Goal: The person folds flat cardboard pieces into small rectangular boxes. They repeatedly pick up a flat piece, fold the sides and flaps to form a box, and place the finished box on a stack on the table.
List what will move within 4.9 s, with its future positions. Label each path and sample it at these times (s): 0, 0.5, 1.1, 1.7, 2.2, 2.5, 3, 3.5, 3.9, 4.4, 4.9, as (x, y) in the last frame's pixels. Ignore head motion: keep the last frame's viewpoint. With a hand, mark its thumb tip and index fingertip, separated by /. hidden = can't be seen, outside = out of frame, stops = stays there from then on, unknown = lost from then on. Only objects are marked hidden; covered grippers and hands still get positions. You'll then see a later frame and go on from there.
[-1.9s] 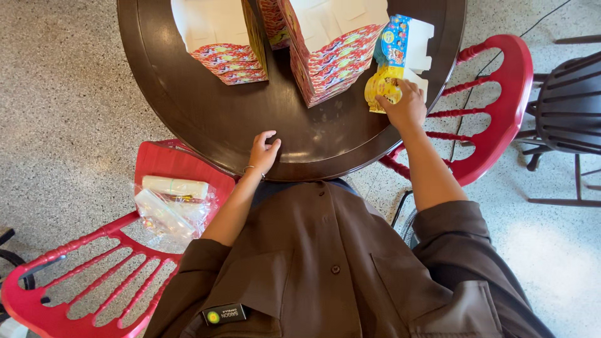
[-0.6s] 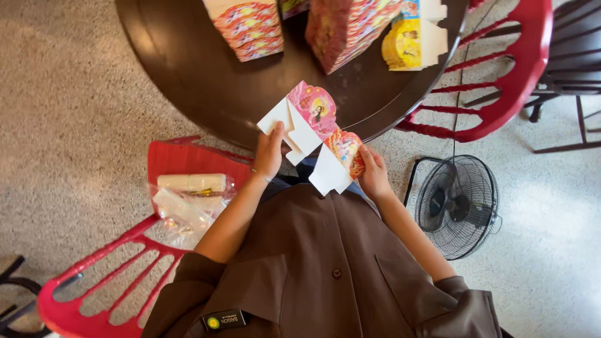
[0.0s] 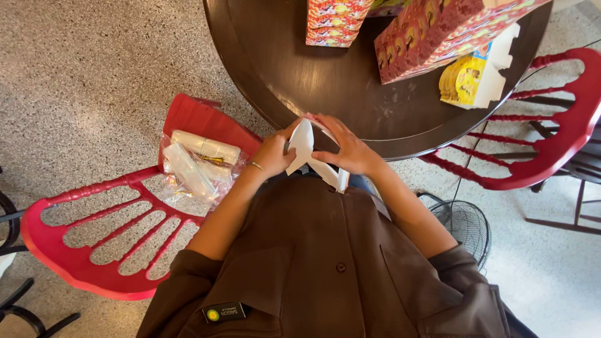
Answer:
colorful printed cardboard box: (315, 152) (347, 177) (338, 126) (326, 134) (334, 136) (332, 138) (325, 130) (332, 129) (330, 138) (336, 130) (330, 130)
left hand: (296, 148)/(302, 115) (314, 172)/(325, 173) (304, 135)/(304, 128) (311, 127)/(302, 99) (309, 140)/(318, 117) (311, 150)/(313, 135) (324, 120)/(313, 100) (317, 112)/(315, 107) (313, 143)/(303, 115) (308, 125)/(306, 110) (317, 136)/(304, 106)
right hand: (318, 156)/(324, 118) (397, 194)/(376, 163) (364, 145)/(365, 143) (353, 137)/(356, 126) (360, 137)/(357, 127) (357, 146)/(348, 136) (343, 123)/(339, 107) (337, 112)/(341, 107) (354, 147)/(355, 141) (347, 134)/(360, 144) (345, 131)/(359, 141)

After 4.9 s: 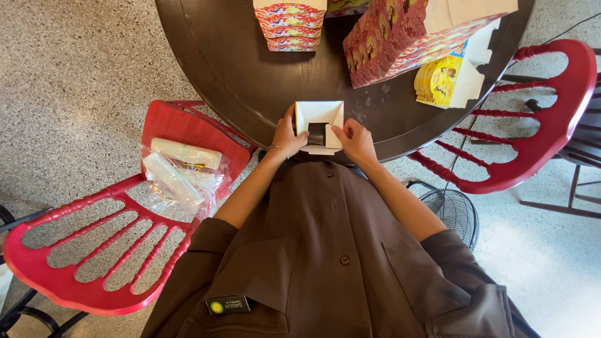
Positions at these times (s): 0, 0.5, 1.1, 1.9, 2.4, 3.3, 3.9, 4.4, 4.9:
colorful printed cardboard box: (319, 127) (319, 126) (319, 129) (321, 131) (318, 145) (324, 142) (323, 141) (324, 136) (325, 145)
left hand: (307, 134)/(292, 104) (302, 120)/(286, 100) (308, 122)/(297, 94) (319, 115)/(317, 105) (326, 122)/(321, 108) (311, 128)/(310, 119) (309, 129)/(307, 122) (307, 122)/(309, 108) (312, 138)/(319, 122)
right hand: (335, 128)/(349, 137) (333, 124)/(347, 140) (335, 164)/(335, 149) (330, 139)/(341, 129) (328, 142)/(333, 136) (332, 139)/(337, 133) (330, 142)/(333, 136) (334, 134)/(346, 107) (333, 141)/(344, 111)

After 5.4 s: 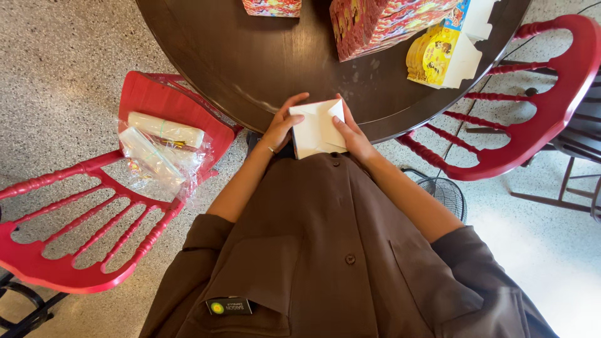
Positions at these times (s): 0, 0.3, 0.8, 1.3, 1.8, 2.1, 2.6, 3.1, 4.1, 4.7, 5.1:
colorful printed cardboard box: (317, 129) (319, 130) (291, 104) outside outside outside outside outside outside outside outside
short stack of nested printed boxes: (272, 8) (272, 8) (272, 8) (272, 8) (272, 8) (272, 8) outside outside outside outside outside
left hand: (303, 120)/(307, 97) (297, 112)/(290, 97) (268, 90)/(262, 69) outside outside outside outside outside outside outside outside
right hand: (335, 120)/(338, 98) (331, 124)/(339, 97) (328, 89)/(324, 63) outside outside outside outside outside outside outside outside

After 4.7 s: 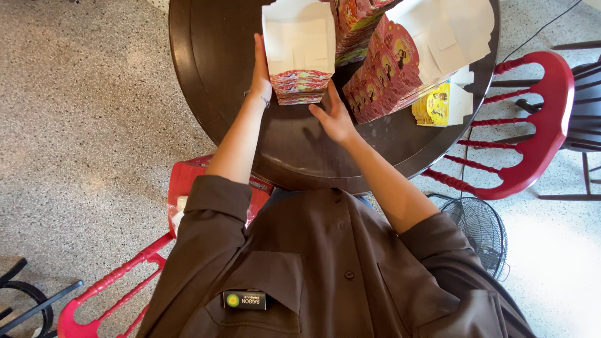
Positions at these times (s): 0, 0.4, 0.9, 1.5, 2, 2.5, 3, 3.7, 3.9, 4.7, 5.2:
colorful printed cardboard box: (299, 41) (290, 36) (286, 22) (313, 26) (347, 12) stops
colorful printed cardboard box: (446, 91) (446, 91) (446, 91) (446, 91) (446, 91) (446, 91) (447, 75) (500, 81) (469, 130) (343, 148) (337, 144)
short stack of nested printed boxes: (300, 58) (293, 54) (289, 44) (312, 45) (340, 37) stops
left hand: (254, 39)/(279, 33) (247, 42)/(267, 31) (238, 49)/(253, 37) (242, 51)/(245, 34) (246, 83)/(248, 63) (298, 155)/(301, 149) (305, 158)/(309, 153) (346, 144)/(347, 137) (388, 149)/(389, 124) (339, 161)/(323, 149) (336, 158)/(307, 135)
right hand: (311, 107)/(329, 77) (306, 93)/(322, 66) (356, 156)/(344, 151) (419, 114)/(456, 89) (429, 112)/(452, 93) (432, 113)/(451, 91) (428, 111)/(447, 87) (519, 123)/(509, 124) (533, 158)/(517, 164) (358, 181)/(346, 181) (349, 167)/(339, 168)

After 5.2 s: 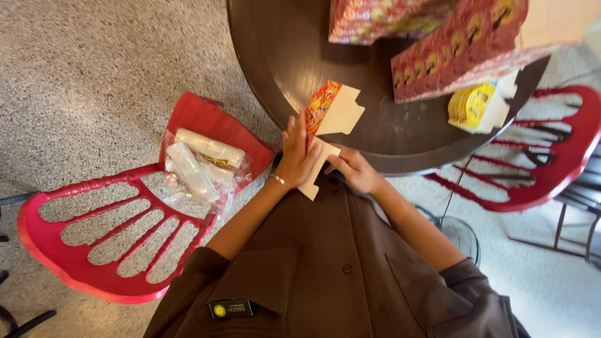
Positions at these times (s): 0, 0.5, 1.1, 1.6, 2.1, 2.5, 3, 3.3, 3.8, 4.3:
colorful printed cardboard box: (327, 131) (320, 129) (302, 138) (318, 136) (318, 129) (338, 130) (319, 140) (319, 145) stops
left hand: (321, 146)/(299, 111) (294, 133)/(280, 103) (299, 156)/(295, 122) (289, 139)/(273, 106) (291, 145)/(287, 139) (326, 168)/(320, 137) (306, 114)/(316, 102) (304, 122)/(310, 119) (300, 138)/(305, 128) (309, 135)/(308, 126)
right hand: (331, 159)/(321, 156) (352, 145)/(345, 147) (352, 160)/(360, 128) (337, 160)/(348, 152) (356, 127)/(363, 102) (341, 136)/(361, 108) (349, 133)/(348, 124) (347, 140)/(340, 134) (351, 138)/(343, 131) (337, 140)/(338, 134)

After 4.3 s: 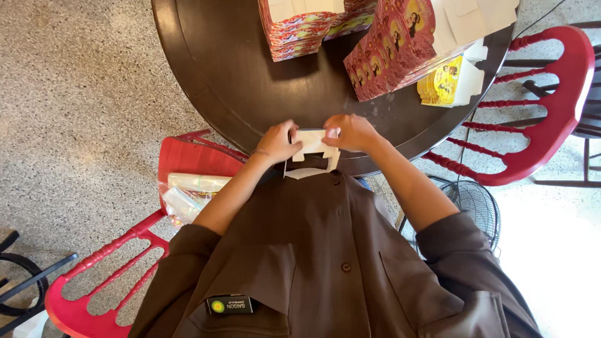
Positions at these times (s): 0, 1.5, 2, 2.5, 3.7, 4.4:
colorful printed cardboard box: (312, 152) (305, 140) (302, 127) (305, 130) (304, 129) (297, 134)
left hand: (298, 143)/(294, 135) (299, 150)/(276, 123) (288, 136)/(268, 120) (298, 135)/(291, 103) (301, 136)/(276, 106) (292, 137)/(278, 110)
right hand: (325, 142)/(325, 136) (321, 139)/(332, 148) (330, 137)/(330, 132) (318, 129)/(332, 135) (325, 153)/(325, 131) (318, 153)/(319, 129)

